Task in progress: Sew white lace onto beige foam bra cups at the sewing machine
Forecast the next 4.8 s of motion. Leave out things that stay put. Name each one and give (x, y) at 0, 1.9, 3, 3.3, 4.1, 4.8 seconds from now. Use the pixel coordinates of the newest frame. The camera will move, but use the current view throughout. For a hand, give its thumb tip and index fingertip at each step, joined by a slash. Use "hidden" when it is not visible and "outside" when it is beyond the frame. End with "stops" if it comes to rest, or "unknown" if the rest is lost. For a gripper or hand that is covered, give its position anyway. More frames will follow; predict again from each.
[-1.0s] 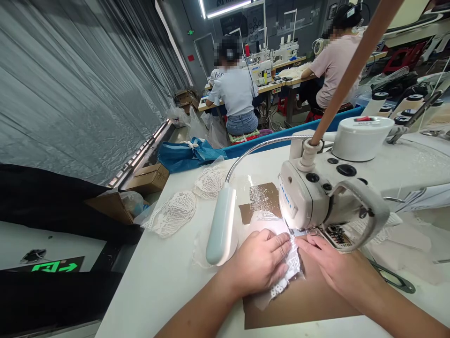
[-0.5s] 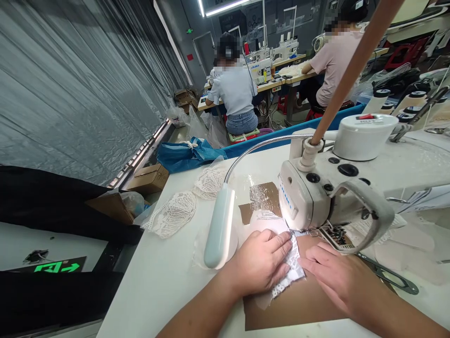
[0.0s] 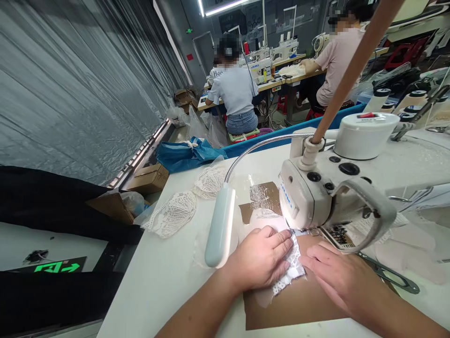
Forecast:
beige foam bra cup with white lace: (280, 253) (299, 319) outside outside (304, 304) (302, 300)
black thread snips: (393, 277) hidden (331, 295) (326, 291) (331, 268) (335, 259)
left hand: (291, 265)/(294, 243) (300, 297)/(294, 249) (319, 317)/(313, 305) (324, 321)/(315, 313) (283, 262)/(277, 265) (304, 260)/(300, 267)

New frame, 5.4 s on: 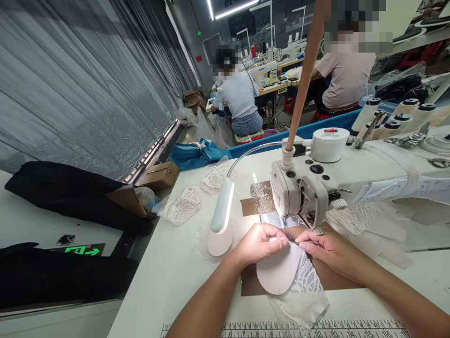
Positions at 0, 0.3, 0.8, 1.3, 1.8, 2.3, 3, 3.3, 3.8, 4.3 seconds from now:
beige foam bra cup with white lace: (287, 273) (289, 272) (285, 265) (282, 258) (278, 253) (272, 247) (272, 238) (283, 270) (296, 322) (295, 313)
black thread snips: (310, 243) (317, 239) (298, 251) (297, 249) (297, 249) (297, 252) (299, 249) (302, 246) (306, 266) (302, 266)
left hand: (290, 242)/(289, 249) (282, 247)/(284, 234) (282, 258)/(284, 232) (284, 248)/(286, 228) (279, 244)/(283, 227) (270, 237)/(281, 223) (274, 242)/(272, 227) (284, 299)/(287, 270) (284, 275)/(288, 272) (291, 274)/(287, 282)
right hand: (300, 242)/(300, 256) (304, 236)/(305, 238) (309, 252)/(285, 234) (306, 248)/(289, 231) (304, 247)/(291, 236) (304, 251)/(285, 238) (301, 248)/(283, 239) (293, 247)/(281, 234) (296, 270)/(279, 248) (293, 271)/(284, 266)

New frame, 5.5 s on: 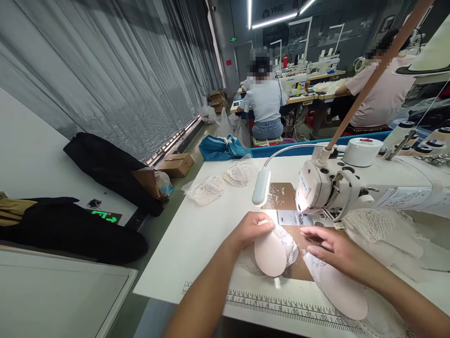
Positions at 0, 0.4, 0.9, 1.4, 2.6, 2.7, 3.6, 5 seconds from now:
beige foam bra cup with white lace: (273, 252) (272, 257) (277, 266) (277, 266) (280, 265) (280, 265) (282, 263) (299, 245)
black thread snips: (320, 243) (299, 240) (306, 241) (301, 243) (301, 243) (301, 241) (299, 240) (318, 241)
left hand: (275, 225)/(274, 230) (287, 249)/(286, 227) (293, 248)/(295, 248) (295, 250)/(291, 254) (285, 248)/(286, 234) (288, 249)/(288, 239) (294, 244)/(283, 250) (286, 220)/(290, 216)
right hand: (309, 247)/(300, 235) (288, 240)/(293, 252) (299, 240)/(289, 238) (294, 243)/(292, 251) (290, 242)/(294, 252) (291, 240)/(291, 249) (294, 238)/(291, 244) (316, 242)/(304, 229)

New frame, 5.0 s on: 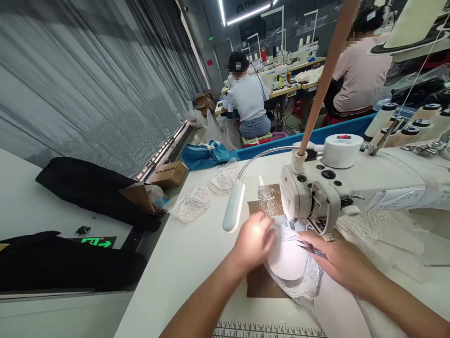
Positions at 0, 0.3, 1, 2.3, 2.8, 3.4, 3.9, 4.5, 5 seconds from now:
beige foam bra cup with white lace: (290, 262) (300, 268) (286, 254) (290, 267) (296, 273) (297, 261) (295, 254) (290, 250) (283, 241)
black thread snips: (312, 250) (309, 251) (308, 254) (310, 249) (314, 253) (306, 252) (304, 251) (306, 259) (304, 256)
left hand: (275, 232)/(279, 226) (299, 264)/(297, 244) (280, 231)/(282, 221) (289, 231)/(282, 239) (305, 277)/(298, 249) (296, 269)/(295, 234) (292, 270)/(295, 235) (296, 265)/(297, 240) (289, 259)/(294, 237)
right hand: (310, 251)/(296, 237) (309, 252)/(295, 242) (312, 257)/(298, 252) (302, 248)/(316, 264) (314, 252)/(304, 253) (314, 251)/(296, 243) (314, 250)/(294, 233) (319, 258)/(294, 241) (318, 254)/(294, 234)

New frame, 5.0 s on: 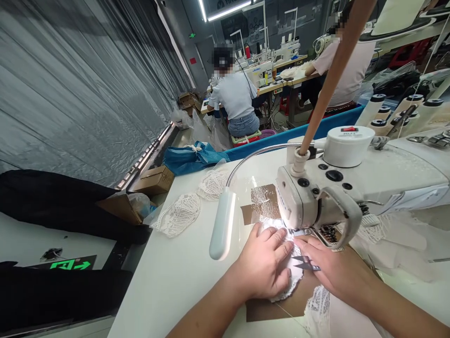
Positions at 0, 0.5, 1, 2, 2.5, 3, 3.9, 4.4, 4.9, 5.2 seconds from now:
beige foam bra cup with white lace: (339, 316) (339, 316) (339, 316) (231, 219) (206, 196) (216, 187) stops
beige foam bra cup with white lace: (285, 259) (282, 251) (275, 244) (255, 274) (157, 225) (178, 225) (174, 223) stops
black thread snips: (306, 264) (308, 265) (309, 266) hidden hidden (304, 287) outside (398, 293) (433, 318) (433, 318)
beige foam bra cup with white lace: hidden hidden hidden hidden hidden hidden (406, 248) outside outside outside
left hand: (291, 272)/(295, 245) (288, 269)/(296, 247) (289, 263)/(295, 245) (247, 278)/(252, 257) (156, 216)/(163, 206) (186, 230)/(183, 214) (372, 224)/(384, 207) outside outside outside

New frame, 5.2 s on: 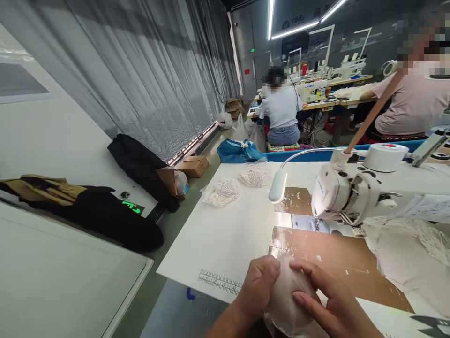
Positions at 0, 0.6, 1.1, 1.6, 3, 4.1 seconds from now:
beige foam bra cup with white lace: (288, 296) (251, 273) (249, 261) (244, 269) (212, 247) (212, 247)
beige foam bra cup with white lace: hidden hidden hidden hidden (346, 319) (316, 303)
left hand: (276, 260)/(274, 283) (223, 238)/(226, 257) (240, 274)/(238, 238) (232, 256)/(237, 248) (297, 296)/(303, 311) (277, 267)/(295, 275)
right hand: (298, 294)/(292, 265) (260, 262)/(255, 260) (246, 254)/(240, 249) (242, 253)/(238, 255) (374, 320)/(385, 332) (336, 288)/(341, 310)

